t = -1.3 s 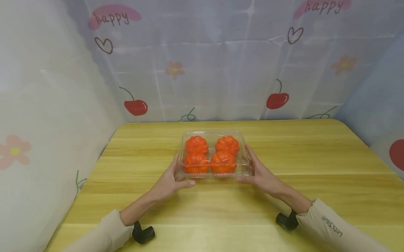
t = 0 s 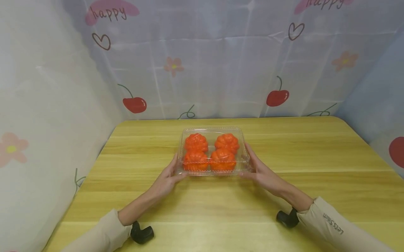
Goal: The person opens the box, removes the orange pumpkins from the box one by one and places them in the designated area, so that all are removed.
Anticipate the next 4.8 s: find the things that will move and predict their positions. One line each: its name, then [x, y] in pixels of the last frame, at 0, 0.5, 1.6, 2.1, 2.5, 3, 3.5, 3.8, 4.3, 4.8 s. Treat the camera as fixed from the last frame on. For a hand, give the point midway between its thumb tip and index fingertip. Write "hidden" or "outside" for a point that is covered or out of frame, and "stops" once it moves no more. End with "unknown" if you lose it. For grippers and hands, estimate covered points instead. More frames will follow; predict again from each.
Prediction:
right hand: [242, 156] [242, 156] [244, 156] [242, 158] [240, 155] [232, 150] [223, 153] [221, 155] [223, 157] [223, 159]

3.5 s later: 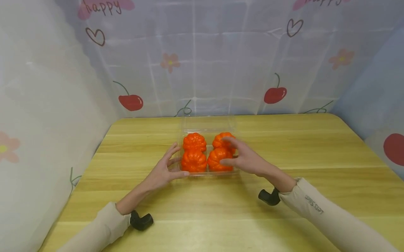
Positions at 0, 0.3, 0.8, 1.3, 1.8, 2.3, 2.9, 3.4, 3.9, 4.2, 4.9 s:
small orange pumpkin: [220, 160] [220, 160] [222, 160] [221, 161] [221, 160] [221, 159] [226, 156] [233, 153] [242, 152] [245, 151] [260, 146]
right hand: [221, 151] [219, 154] [222, 156] [221, 157] [222, 157] [223, 156] [229, 153] [236, 152] [245, 151] [249, 148] [260, 144]

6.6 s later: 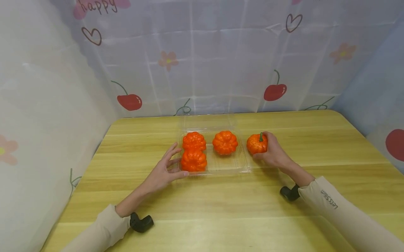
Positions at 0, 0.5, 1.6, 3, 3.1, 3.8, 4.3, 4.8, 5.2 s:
small orange pumpkin: [194, 160] [194, 160] [194, 160] [193, 160] [194, 160] [196, 157] [204, 152] [207, 153] [212, 154]
right hand: [260, 144] [261, 143] [220, 154] [198, 157] [198, 157] [200, 154] [209, 150] [212, 152] [216, 150]

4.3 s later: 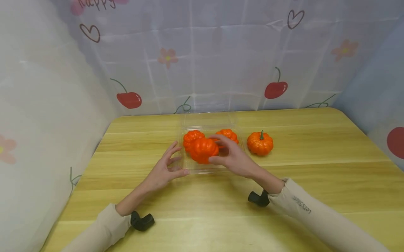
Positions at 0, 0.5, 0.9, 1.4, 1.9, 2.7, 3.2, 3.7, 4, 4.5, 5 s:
small orange pumpkin: [205, 150] [207, 151] [213, 152] [221, 153] [228, 155] [258, 147] [277, 146] [287, 141] [288, 140] [285, 142] [285, 143]
right hand: [209, 149] [213, 151] [217, 148] [224, 152] [232, 156] [262, 149] [280, 145] [289, 140] [291, 139] [289, 143] [288, 145]

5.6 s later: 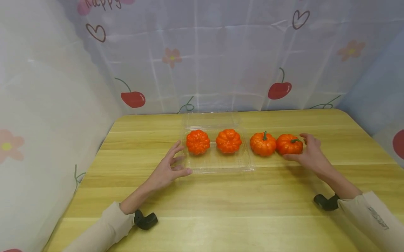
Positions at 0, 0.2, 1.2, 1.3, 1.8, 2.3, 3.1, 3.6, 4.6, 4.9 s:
small orange pumpkin: [229, 141] [229, 141] [229, 141] [228, 141] [227, 144] [228, 149] [229, 148] [233, 147] [251, 147] [260, 151]
right hand: [294, 144] [292, 142] [229, 138] [227, 137] [226, 138] [226, 144] [231, 141] [236, 141] [253, 147] [261, 150]

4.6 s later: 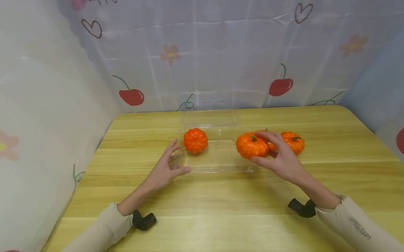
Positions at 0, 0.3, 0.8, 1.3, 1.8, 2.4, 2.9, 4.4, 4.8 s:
small orange pumpkin: [252, 146] [261, 149] [269, 156] [274, 161] stops
right hand: [254, 146] [262, 149] [271, 156] [274, 160] [274, 165] [274, 163] [274, 162] [210, 134] [199, 134]

